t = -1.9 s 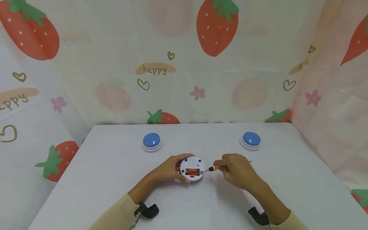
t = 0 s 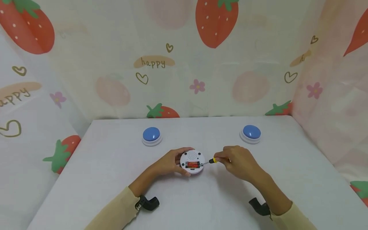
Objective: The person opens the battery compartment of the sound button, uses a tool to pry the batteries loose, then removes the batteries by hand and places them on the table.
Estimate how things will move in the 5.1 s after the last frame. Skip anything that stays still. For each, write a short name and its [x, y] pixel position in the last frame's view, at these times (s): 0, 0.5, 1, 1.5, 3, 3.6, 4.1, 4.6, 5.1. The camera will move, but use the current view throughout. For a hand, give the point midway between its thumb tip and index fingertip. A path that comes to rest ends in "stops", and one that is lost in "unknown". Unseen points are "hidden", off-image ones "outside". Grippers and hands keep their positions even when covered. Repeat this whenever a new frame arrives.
yellow-handled screwdriver: [213, 160] [213, 161] [214, 161] [216, 159] [196, 186] [194, 195] [196, 198] stops
right hand: [212, 156] [212, 156] [212, 157] [213, 156] [196, 180] [197, 190] [199, 194] [199, 195] [200, 164]

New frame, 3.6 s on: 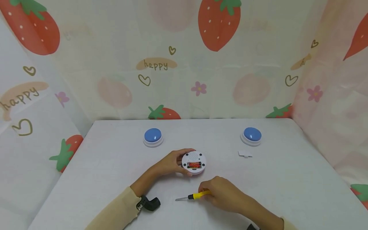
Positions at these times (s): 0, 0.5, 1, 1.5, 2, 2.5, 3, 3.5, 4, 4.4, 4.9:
red battery: [194, 164] [194, 164] [194, 164] [194, 164] [195, 164] [195, 164] [195, 164] [203, 160] [221, 151] [228, 149] [229, 151]
right hand: [197, 191] [200, 195] [200, 196] [201, 165] [197, 160] [197, 161] [197, 161] [204, 158] [221, 150] [227, 148] [229, 149]

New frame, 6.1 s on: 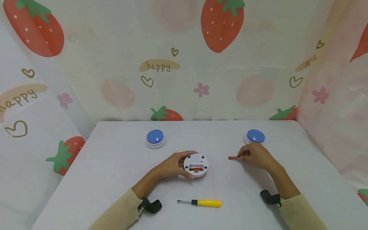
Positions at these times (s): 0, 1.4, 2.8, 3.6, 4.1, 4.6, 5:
right hand: [233, 155] [233, 155] [211, 162] [198, 166] stops

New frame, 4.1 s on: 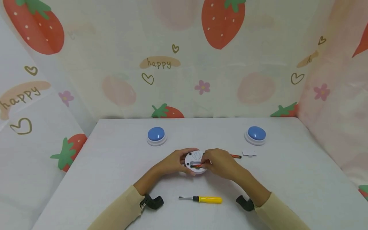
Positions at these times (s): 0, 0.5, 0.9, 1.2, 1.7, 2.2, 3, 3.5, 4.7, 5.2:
white round sound button: [196, 162] [196, 162] [196, 162] [197, 162] [198, 162] [197, 162] [197, 162] [197, 162] [199, 157] [201, 142]
red battery: [197, 165] [197, 165] [197, 163] [205, 159] [226, 159] [235, 161] [237, 161] [236, 162] hidden [237, 162]
left hand: [194, 158] [194, 158] [194, 158] [194, 158] [194, 158] [194, 158] [194, 158] [194, 158] [192, 154] [194, 139]
right hand: [198, 163] [198, 162] [198, 160] [206, 158] [227, 158] [234, 159] [236, 161] [233, 159] [202, 155] [203, 139]

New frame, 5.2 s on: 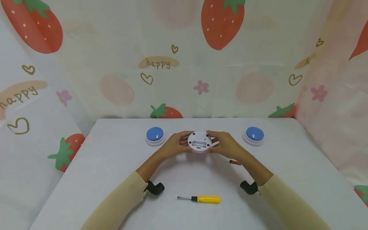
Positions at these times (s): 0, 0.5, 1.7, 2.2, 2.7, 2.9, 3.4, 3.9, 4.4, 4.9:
white round sound button: [200, 142] [202, 126] stops
blue and white sound button: [155, 135] [155, 135] [155, 135] [155, 135] [155, 135] [155, 135] [155, 136] [157, 137] [165, 136] [180, 143]
left hand: [192, 140] [195, 126] [194, 128] [183, 119] [156, 124] [152, 130] [153, 134] [155, 133] [162, 133] [174, 139]
right hand: [202, 140] [203, 127] [202, 129] [201, 125] [180, 126] [172, 131] [164, 140] [165, 140] [173, 138] [185, 140]

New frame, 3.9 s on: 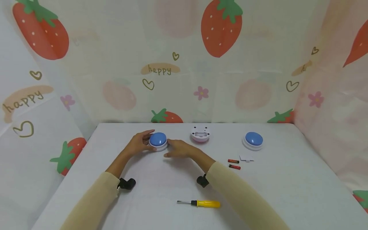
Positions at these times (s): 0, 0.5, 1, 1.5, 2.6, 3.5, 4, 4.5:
blue and white sound button: [158, 141] [166, 140] [181, 146] [190, 152] [196, 157] [198, 164] [199, 167] [199, 170]
left hand: [155, 138] [163, 137] [174, 143] [182, 148] [189, 154] [193, 160] [195, 165] [196, 165]
right hand: [165, 144] [173, 142] [185, 144] [194, 148] [200, 151] [200, 155] [199, 159] [199, 159]

